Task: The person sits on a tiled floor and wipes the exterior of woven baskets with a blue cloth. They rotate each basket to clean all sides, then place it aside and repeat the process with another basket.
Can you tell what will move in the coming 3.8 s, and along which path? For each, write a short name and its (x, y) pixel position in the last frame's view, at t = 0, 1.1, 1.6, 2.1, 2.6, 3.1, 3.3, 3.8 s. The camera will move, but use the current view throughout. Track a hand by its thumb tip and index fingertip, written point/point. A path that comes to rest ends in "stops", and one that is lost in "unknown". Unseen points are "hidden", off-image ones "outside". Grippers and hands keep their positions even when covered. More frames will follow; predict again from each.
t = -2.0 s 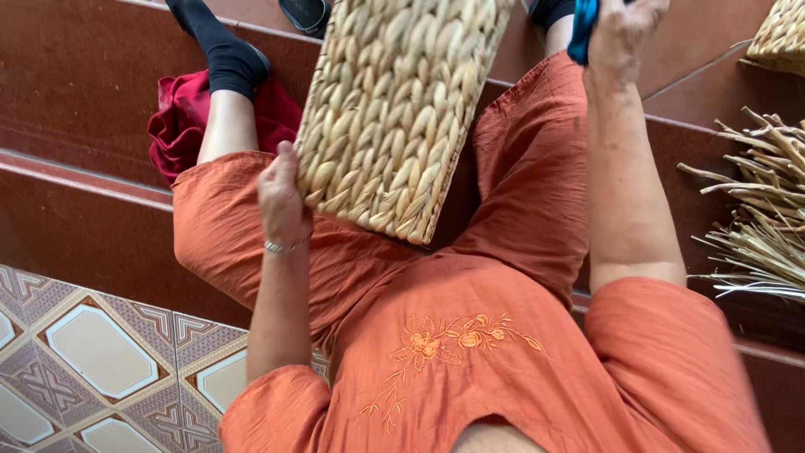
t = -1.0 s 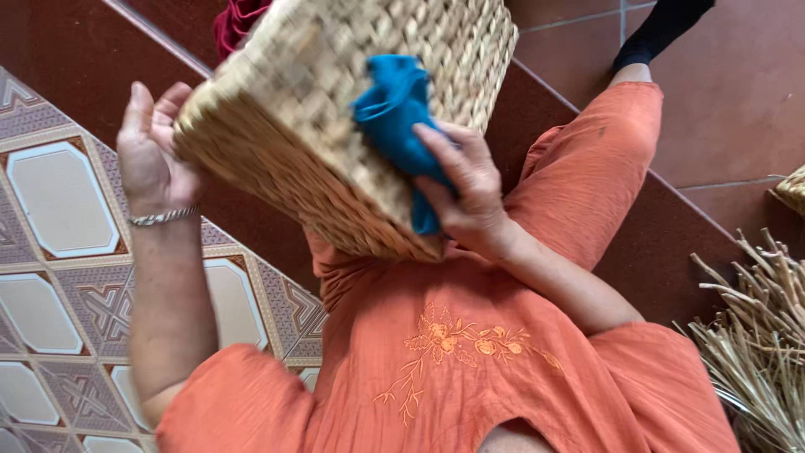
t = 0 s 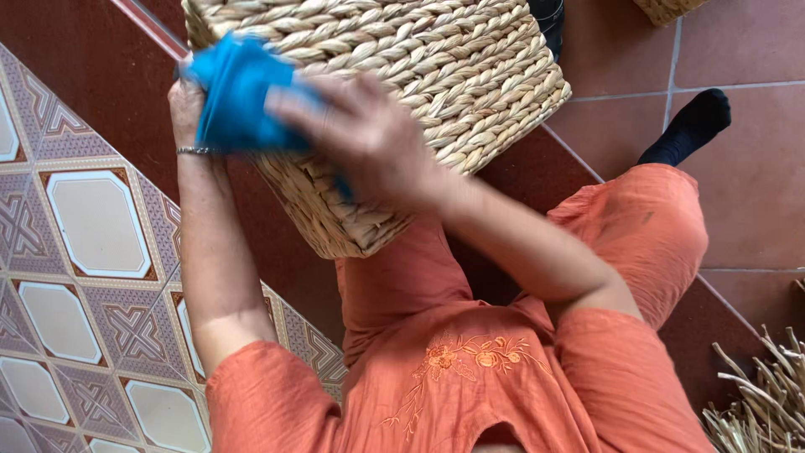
woven rectangular basket: (377, 94) (366, 111) (378, 115) (400, 169) (390, 154) (406, 153) (400, 152) (402, 136)
blue cloth: (245, 101) (508, 42) (579, 95) (413, 160) (571, 118) (419, 61) (556, 73) (338, 225)
left hand: (193, 46)/(216, 43) (282, 183)/(310, 167) (267, 181)/(291, 167) (294, 222)/(320, 207) (284, 219)/(310, 201) (287, 221)/(315, 203) (291, 219)/(318, 205) (283, 218)/(315, 201)
right hand: (333, 130)/(307, 96) (520, 70)/(523, 22) (577, 122)/(602, 86) (459, 225)/(448, 186) (548, 139)/(581, 108) (450, 97)/(447, 63) (552, 85)/(575, 51) (397, 267)/(394, 239)

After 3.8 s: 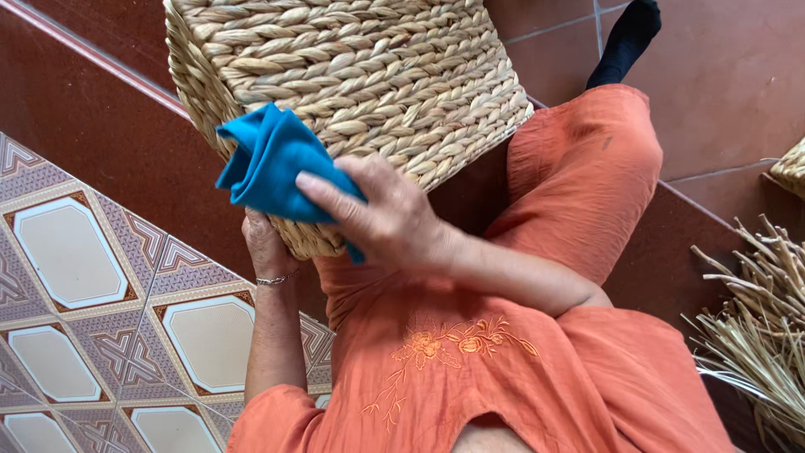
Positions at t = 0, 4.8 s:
woven rectangular basket: (346, 94) (444, 69)
blue cloth: (279, 164) outside
left hand: (244, 195)/(275, 176) (436, 168)/(446, 193)
right hand: (352, 202)/(336, 166) (527, 35)/outside

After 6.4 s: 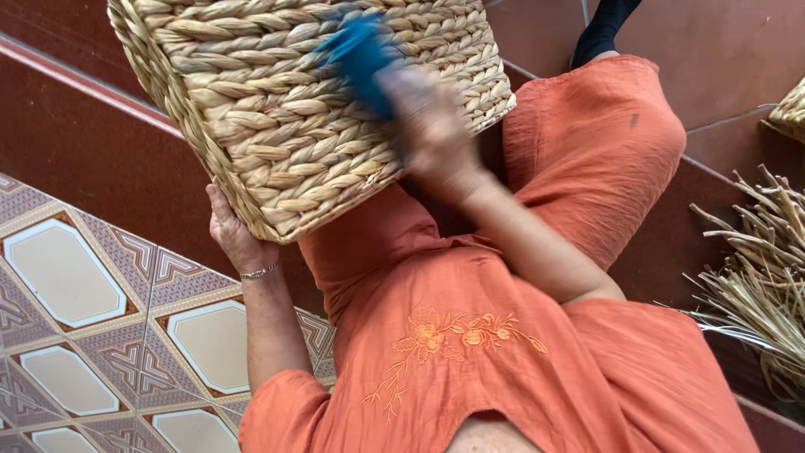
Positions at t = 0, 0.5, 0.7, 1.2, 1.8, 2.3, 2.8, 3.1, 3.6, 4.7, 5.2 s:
woven rectangular basket: (308, 101) (308, 93) (326, 91) (328, 88) (376, 73) (455, 90) (483, 108) (508, 105) (494, 100) (497, 100) (477, 106)
blue cloth: (362, 60) (352, 39) (197, 41) (506, 17) (618, 14) (650, 47) (572, 28) (361, 151) (522, 21) (347, 145) (482, 33)
left hand: (207, 191)/(231, 169) (206, 189)/(229, 167) (212, 189)/(234, 171) (204, 170)/(199, 146) (173, 54)/(214, 39) (260, 80)/(297, 63) (308, 104)/(335, 97) (320, 114)/(340, 108) (331, 87)/(335, 122) (312, 83)/(321, 115) (282, 85)/(323, 98)
right hand: (418, 118)/(398, 76) (386, 111)/(373, 61) (302, 77)/(263, 42) (502, 23)/outside outside (646, 58)/(666, 33) (572, 71)/(582, 21) (399, 184)/(368, 164) (520, 74)/(532, 61) (392, 175)/(367, 155) (498, 84)/(508, 57)

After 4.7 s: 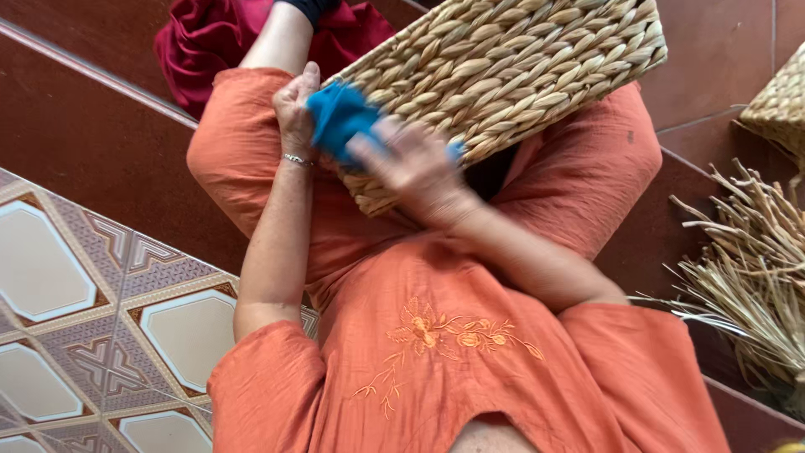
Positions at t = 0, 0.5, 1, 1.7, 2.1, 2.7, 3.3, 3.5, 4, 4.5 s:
woven rectangular basket: (491, 91) (471, 95) (470, 102) (462, 106) (460, 101) (464, 105) (459, 102) (443, 108) (461, 98) (507, 83)
blue cloth: (346, 122) (479, 21) (514, 53) (444, 85) (491, 29) (556, 48) (358, 167) (552, 57) (627, 68) (694, 97)
left hand: (308, 65)/(315, 99) (277, 65)/(318, 82) (286, 68)/(314, 83) (282, 70)/(307, 86) (268, 67)/(307, 78) (278, 71)/(311, 82) (268, 74)/(295, 87) (274, 70)/(296, 83) outside outside/(445, 5)
right hand: (389, 156)/(366, 132) (493, 71)/(504, 45) (530, 113)/(525, 72) (482, 137)/(471, 113) (507, 57)/(513, 12) (562, 79)/(575, 39) (399, 190)/(376, 173) (550, 110)/(552, 82) (626, 70)/(641, 31) (685, 106)/(739, 73)

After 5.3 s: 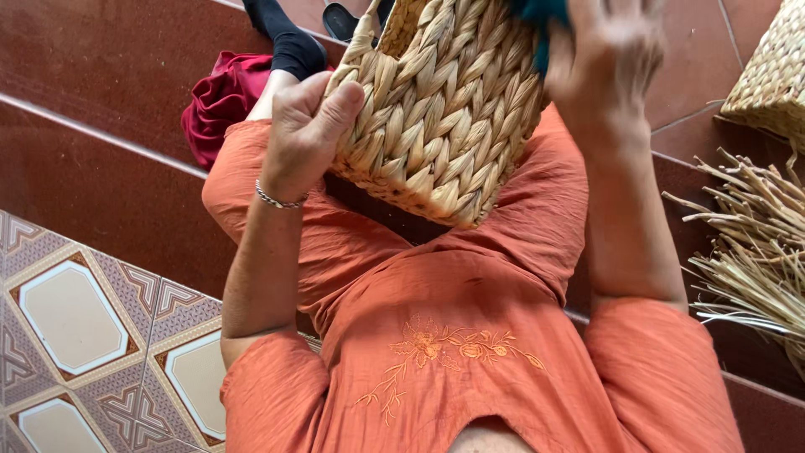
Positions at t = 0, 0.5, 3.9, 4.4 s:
woven rectangular basket: (440, 107) (449, 44) (469, 80) (366, 127)
blue cloth: (541, 19) (372, 94) outside (383, 81)
left hand: (351, 88)/(354, 117) (315, 80)/(335, 106) (333, 95)/(350, 115) outside/(285, 47)
right hand: (558, 30)/outside (443, 126)/(400, 97) outside (430, 125)/(425, 70)

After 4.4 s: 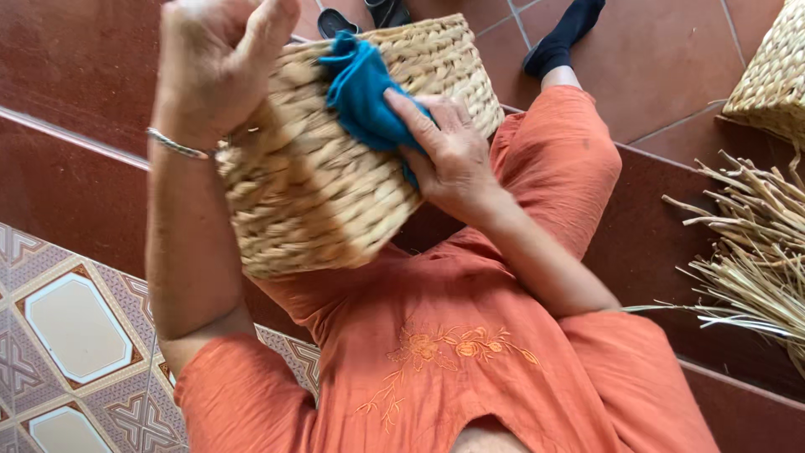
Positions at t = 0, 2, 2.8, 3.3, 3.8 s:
woven rectangular basket: (352, 145) (460, 129) (446, 124) (444, 125) (446, 108)
blue cloth: (369, 98) (509, 66) (502, 54) (529, 31) (557, 7)
left hand: (285, 16)/(269, 67) (354, 125)/(354, 156) (347, 117)/(348, 143) (347, 116)/(352, 145) (348, 108)/(355, 136)
right hand: (418, 140)/(410, 88) (492, 87)/(486, 52) (522, 74)/(524, 30) unknown

